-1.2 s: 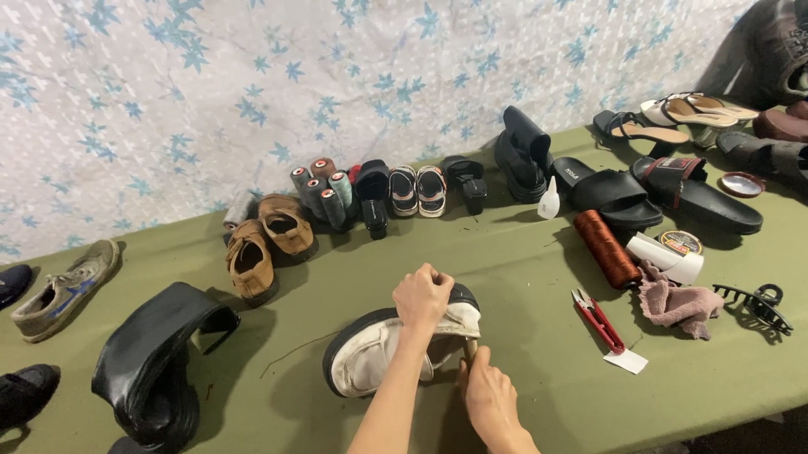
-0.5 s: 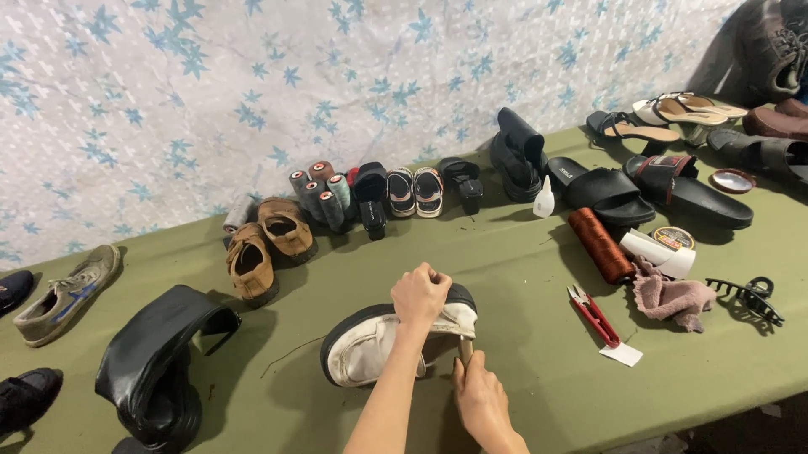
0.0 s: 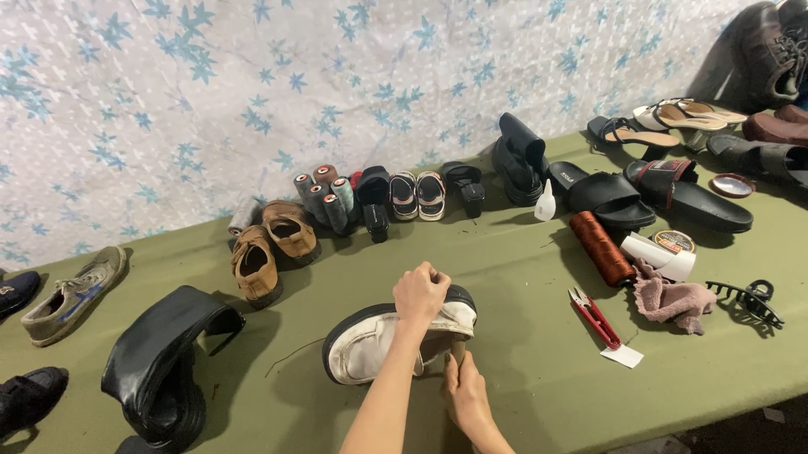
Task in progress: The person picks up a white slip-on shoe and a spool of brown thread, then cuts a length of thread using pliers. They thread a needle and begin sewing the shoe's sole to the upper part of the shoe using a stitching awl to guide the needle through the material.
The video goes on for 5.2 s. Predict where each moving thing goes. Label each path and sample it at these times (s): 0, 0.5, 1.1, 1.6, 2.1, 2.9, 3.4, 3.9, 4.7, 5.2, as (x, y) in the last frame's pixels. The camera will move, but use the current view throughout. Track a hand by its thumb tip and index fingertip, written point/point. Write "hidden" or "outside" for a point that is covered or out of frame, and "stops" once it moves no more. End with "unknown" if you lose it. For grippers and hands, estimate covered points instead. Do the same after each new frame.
left hand: (437, 278)/(432, 287) (424, 285)/(439, 289) (431, 292)/(438, 296) (432, 346)/(436, 295) (421, 326)/(434, 293) (423, 328)/(433, 293) (422, 328)/(432, 292) (426, 326)/(430, 291) stops
right hand: (453, 360)/(459, 381) (451, 365)/(452, 381) (452, 364)/(453, 383) (453, 362)/(450, 373) (447, 356)/(448, 375) (455, 362)/(457, 385) (462, 368)/(472, 385) (469, 362)/(474, 382) (467, 361)/(478, 382) (471, 344)/(477, 371)

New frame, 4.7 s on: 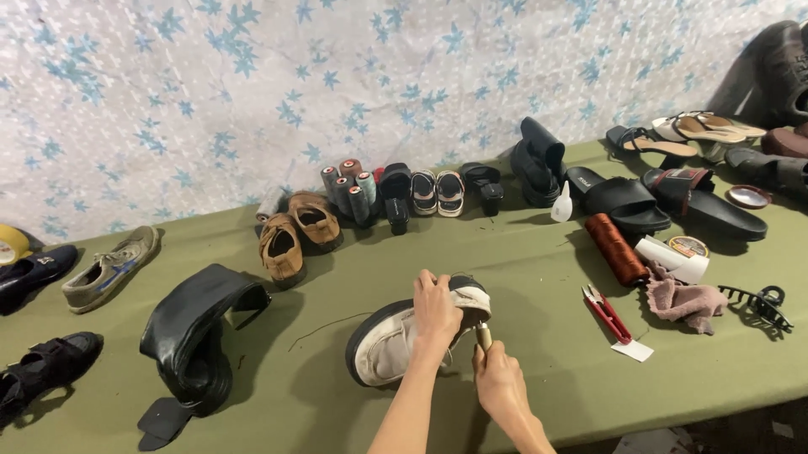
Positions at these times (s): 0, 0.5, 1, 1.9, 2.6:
white slip-on shoe: (409, 333) (410, 333) (413, 334) (412, 329) (443, 336)
wooden-handled stitching awl: (484, 338) (486, 331) (489, 330) (496, 318) (515, 311)
left hand: (446, 308)/(446, 283) (445, 309)/(447, 284) (450, 311)/(448, 285) (446, 306)/(451, 277) (467, 290)/(464, 295)
right hand: (481, 348)/(490, 368) (486, 330)/(491, 356) (495, 335)/(497, 344) (506, 323)/(505, 331) (516, 314)/(521, 318)

